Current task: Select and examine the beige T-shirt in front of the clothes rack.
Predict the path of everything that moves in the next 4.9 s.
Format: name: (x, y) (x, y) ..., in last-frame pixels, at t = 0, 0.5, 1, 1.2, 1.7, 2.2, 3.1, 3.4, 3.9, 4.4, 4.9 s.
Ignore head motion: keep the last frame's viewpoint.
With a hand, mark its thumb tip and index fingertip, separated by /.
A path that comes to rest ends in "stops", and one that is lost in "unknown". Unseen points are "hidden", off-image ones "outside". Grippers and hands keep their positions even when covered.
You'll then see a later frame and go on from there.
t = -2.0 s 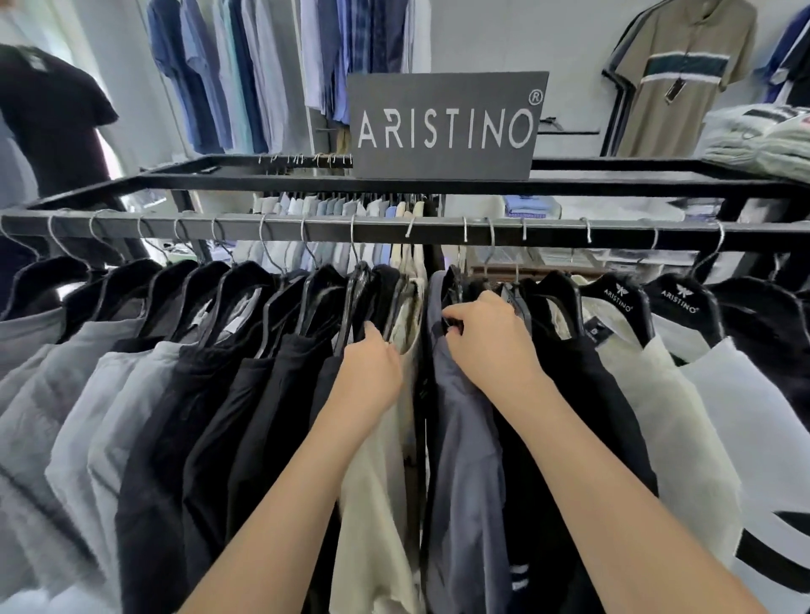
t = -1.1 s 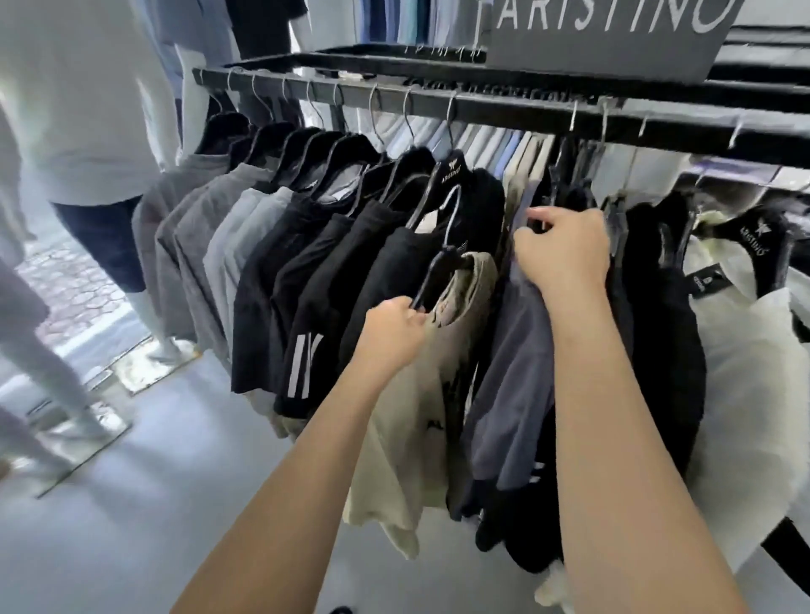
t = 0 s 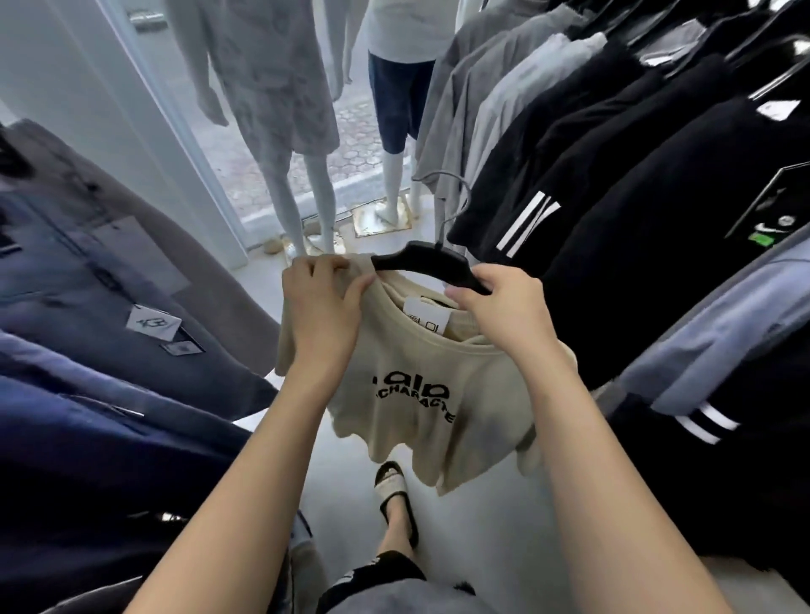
beige T-shirt with black lettering: (418, 386) (418, 394) (390, 417) (394, 422) (429, 368) (489, 330) (702, 121) (723, 133) (688, 271) stops
dark gray Nike T-shirt: (721, 323) (721, 323) (721, 323) (721, 323) (721, 323) (721, 323) (721, 323) (721, 323) outside (739, 220) (753, 204)
black T-shirt with two white cuff stripes: (702, 449) (702, 449) (702, 449) (702, 449) (702, 449) (702, 449) (702, 449) (702, 449) outside (804, 335) outside
left hand: (367, 272)/(349, 264) (412, 292)/(396, 293) (385, 316)/(386, 317) (381, 320)/(385, 307) (408, 273)/(421, 265) (509, 208)/(516, 204) outside/(804, 62) outside outside outside outside
right hand: (448, 284)/(464, 302) (401, 329)/(386, 321) (413, 329)/(402, 317) (454, 324)/(442, 322) (595, 271)/(583, 278) (594, 188)/(579, 207) outside outside outside outside outside

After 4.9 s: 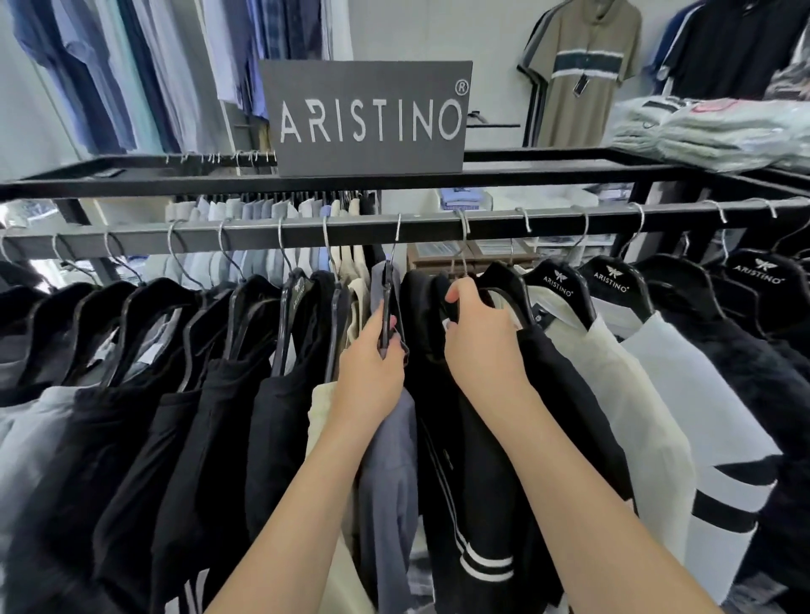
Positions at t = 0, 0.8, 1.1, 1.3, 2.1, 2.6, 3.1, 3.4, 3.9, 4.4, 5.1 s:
dark gray Nike T-shirt: (386, 481) (412, 489) (416, 478) (419, 505) outside outside outside outside outside outside outside
black T-shirt with two white cuff stripes: (462, 468) (479, 472) (487, 469) (490, 472) outside stops
left hand: (395, 335)/(389, 295) (402, 323)/(404, 331) (404, 323)/(400, 333) (404, 365)/(407, 371) outside outside unknown
right hand: (458, 321)/(453, 299) (457, 332)/(444, 306) (459, 333)/(447, 306) (456, 336)/(447, 307) (365, 585)/(338, 560) outside outside outside outside outside (341, 536)/(311, 500)

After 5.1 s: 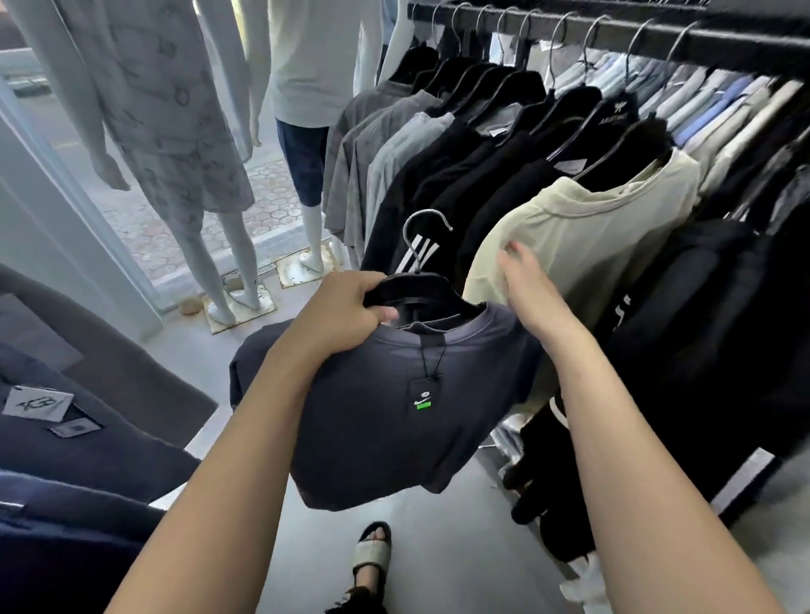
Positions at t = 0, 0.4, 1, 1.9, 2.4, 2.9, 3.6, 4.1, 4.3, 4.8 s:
dark gray Nike T-shirt: (386, 405) (450, 364) (554, 258) (593, 235) stops
black T-shirt with two white cuff stripes: (652, 323) (652, 323) (652, 323) (626, 310) (587, 310) (583, 352) stops
black RELOAD T-shirt: hidden hidden hidden (664, 353) (668, 352) (680, 359) (671, 364) (638, 365) (649, 353) (669, 399)
black alo T-shirt with striped sleeves: hidden hidden hidden hidden hidden (782, 405) outside outside outside outside
left hand: (397, 312)/(398, 307) (486, 253)/(478, 255) (679, 121)/(674, 123) (755, 200)/(749, 190) (716, 210)/(747, 144) (809, 229)/outside (743, 258)/(782, 211) (715, 256)/(762, 225) (722, 248)/(779, 218) (742, 291)/(783, 268)
right hand: (502, 249)/(505, 238) (546, 235)/(542, 215) (683, 111)/(714, 101) (785, 197)/outside (805, 212)/outside outside outside outside outside outside

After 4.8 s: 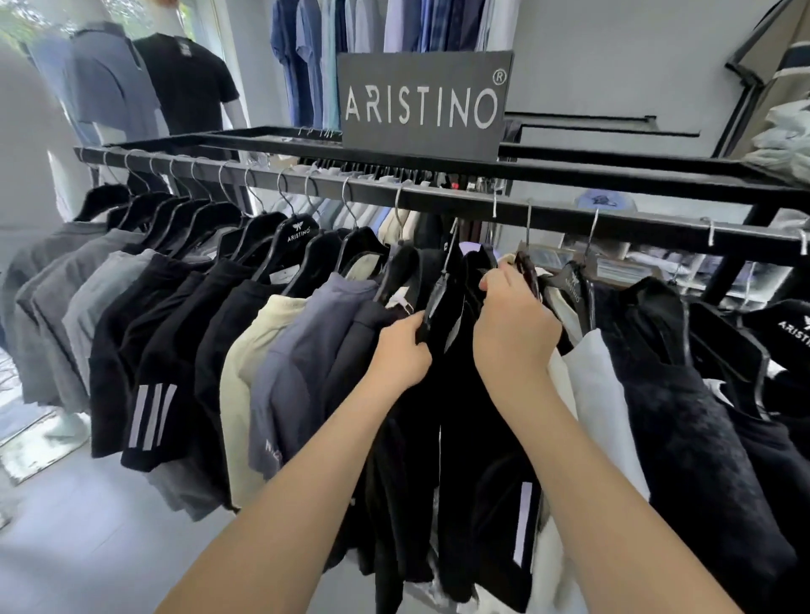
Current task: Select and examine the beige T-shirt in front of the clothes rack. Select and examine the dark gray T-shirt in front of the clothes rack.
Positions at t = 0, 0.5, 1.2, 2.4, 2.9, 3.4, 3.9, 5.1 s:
black RELOAD T-shirt: (411, 449) (289, 554) outside outside outside outside outside (351, 410)
black alo T-shirt with striped sleeves: (494, 468) (445, 483) (445, 483) (445, 483) (445, 483) (445, 483) (445, 483) (450, 427)
left hand: (420, 345)/(438, 320) (272, 445)/(289, 390) outside outside outside outside (196, 514)/(224, 511) (404, 304)/(404, 302)
right hand: (500, 322)/(486, 300) (440, 310)/(441, 285) (132, 520)/(124, 498) outside (228, 434)/(222, 440) (306, 399)/(312, 399) (307, 346)/(296, 380) (459, 280)/(457, 273)

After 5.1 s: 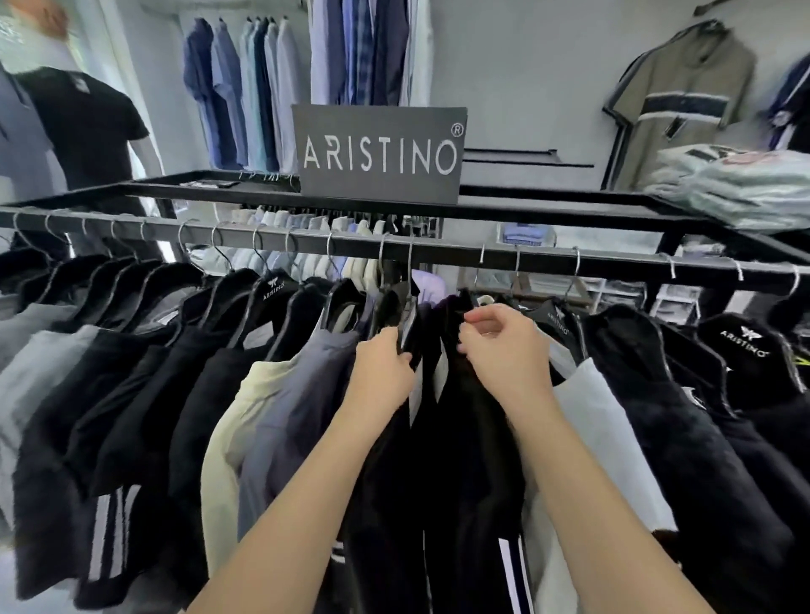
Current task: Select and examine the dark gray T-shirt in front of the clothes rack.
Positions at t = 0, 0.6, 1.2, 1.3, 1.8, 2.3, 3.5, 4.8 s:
black RELOAD T-shirt: (386, 481) (370, 502) (424, 343) stops
black alo T-shirt with striped sleeves: (478, 475) (458, 477) (431, 472) (423, 471) (433, 470) (438, 510) outside outside
off-white cream T-shirt: (538, 519) (512, 488) (529, 497) (540, 497) (573, 540) (560, 537) (585, 500) (585, 500)
left hand: (404, 354)/(404, 352) (421, 340)/(408, 304) (454, 357)/(444, 308) (451, 354)/(444, 331) (438, 345)/(447, 329) (445, 384)/(447, 379) outside outside
right hand: (464, 327)/(460, 319) (514, 359)/(496, 332) (558, 363)/(536, 326) (565, 366)/(543, 325) (539, 372)/(528, 326) (506, 393)/(497, 356) outside (428, 542)/(446, 530)

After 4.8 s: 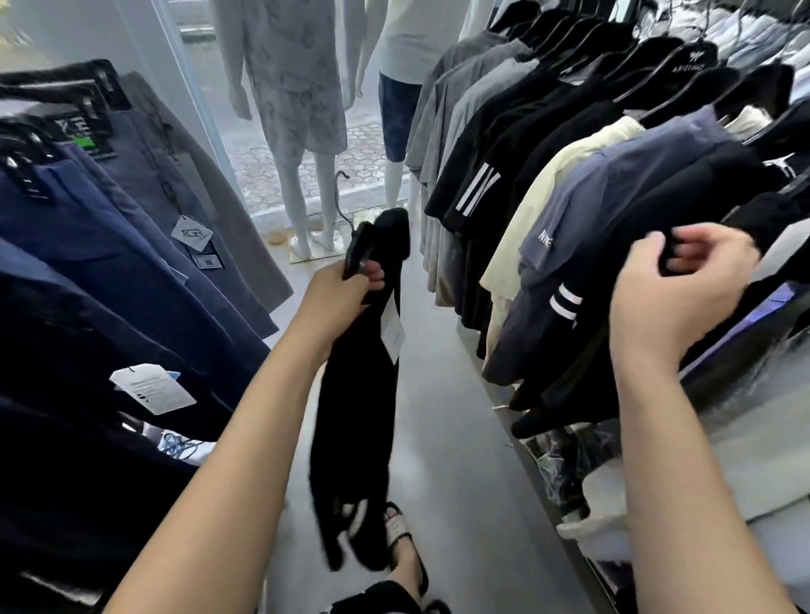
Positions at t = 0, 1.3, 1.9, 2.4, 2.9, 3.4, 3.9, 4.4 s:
black alo T-shirt with striped sleeves: (358, 399) (570, 362) (722, 281) (752, 267) outside stops
off-white cream T-shirt: (747, 443) (747, 443) (747, 443) (747, 443) (802, 361) (784, 333) outside outside
left hand: (361, 285)/(381, 271) (594, 238)/(613, 254) outside outside outside outside outside outside
right hand: (661, 241)/(684, 235) (717, 215)/(687, 247) outside outside outside outside outside outside

